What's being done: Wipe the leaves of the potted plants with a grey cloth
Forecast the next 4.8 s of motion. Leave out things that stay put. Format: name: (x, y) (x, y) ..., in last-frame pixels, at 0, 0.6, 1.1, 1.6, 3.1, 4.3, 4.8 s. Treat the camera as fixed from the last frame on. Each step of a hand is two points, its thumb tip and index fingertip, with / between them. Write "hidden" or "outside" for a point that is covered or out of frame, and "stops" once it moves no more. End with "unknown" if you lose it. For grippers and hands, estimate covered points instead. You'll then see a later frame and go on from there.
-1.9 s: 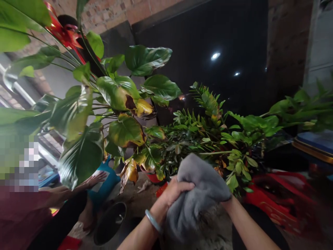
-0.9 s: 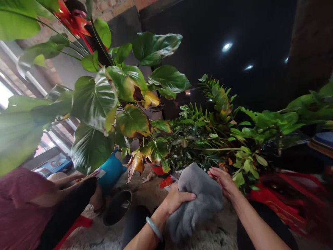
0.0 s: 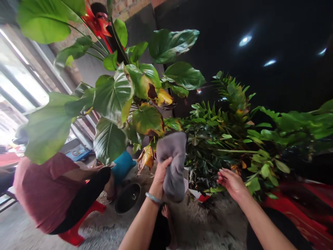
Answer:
grey cloth: (174, 163) (173, 175) (175, 165) hidden (203, 164) (191, 161) (171, 160)
left hand: (174, 160)/(173, 158) (171, 168)/(172, 166) (173, 161)/(174, 159) unknown

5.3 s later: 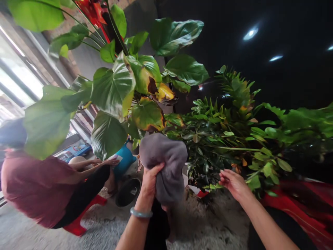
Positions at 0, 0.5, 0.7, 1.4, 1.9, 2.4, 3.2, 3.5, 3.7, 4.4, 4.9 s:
grey cloth: (166, 165) (172, 181) (173, 157) (189, 199) (204, 219) (199, 218) (185, 183) (191, 190) (196, 195) (193, 166) (196, 184)
left hand: (165, 163)/(160, 157) (172, 173)/(167, 170) (173, 160)/(168, 156) (187, 196)/(180, 187) (209, 211)/(208, 213) (198, 215)/(199, 211) (186, 180)/(187, 176) unknown
right hand: (215, 171)/(224, 171) (217, 171)/(225, 171) (216, 170)/(224, 171) (208, 178)/(206, 182) (202, 184)/(200, 183) (200, 191)/(194, 186) (216, 172)/(215, 168) (215, 176)/(216, 173) (215, 176)/(216, 173) (215, 175)/(217, 172) (228, 159)/(226, 155)

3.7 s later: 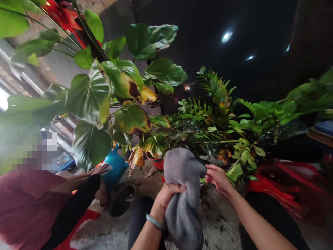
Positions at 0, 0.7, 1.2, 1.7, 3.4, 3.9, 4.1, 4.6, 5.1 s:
grey cloth: (185, 191) (181, 164) (185, 180) (197, 167) (167, 165) (172, 183) (174, 191) (174, 176) hidden
left hand: (184, 189)/(183, 184) (178, 160)/(180, 161) (183, 175)/(186, 171) (195, 166)/(196, 159) (168, 158)/(168, 156) unknown
right hand: (203, 171)/(204, 168) (203, 170)/(205, 167) (212, 153)/(211, 150) (212, 160)/(213, 163) (210, 162)/(212, 164) (208, 163)/(210, 165) (208, 165)/(210, 165) (203, 168)/(208, 166) (203, 165)/(208, 167)

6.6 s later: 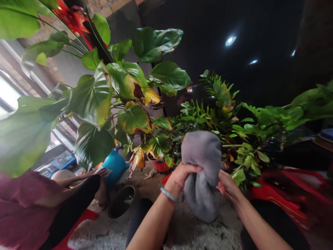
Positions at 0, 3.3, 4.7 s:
grey cloth: (202, 172) (170, 185) (202, 187)
left hand: (203, 171)/(202, 162) (166, 183)/(168, 177) (201, 182)/(202, 173)

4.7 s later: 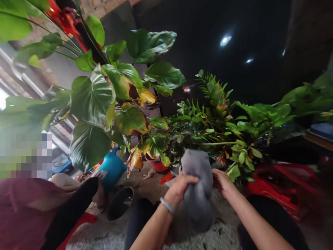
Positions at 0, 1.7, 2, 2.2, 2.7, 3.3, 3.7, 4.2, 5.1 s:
grey cloth: (199, 185) hidden (197, 188) (196, 173) (207, 196) (205, 184) (213, 137) (214, 142) (211, 184)

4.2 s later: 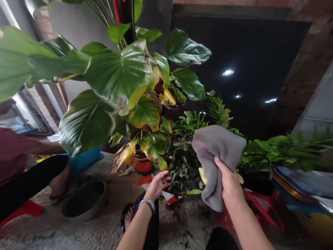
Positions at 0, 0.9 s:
grey cloth: (216, 160) (203, 199)
right hand: (213, 159)/(214, 157) (208, 184)/(204, 181)

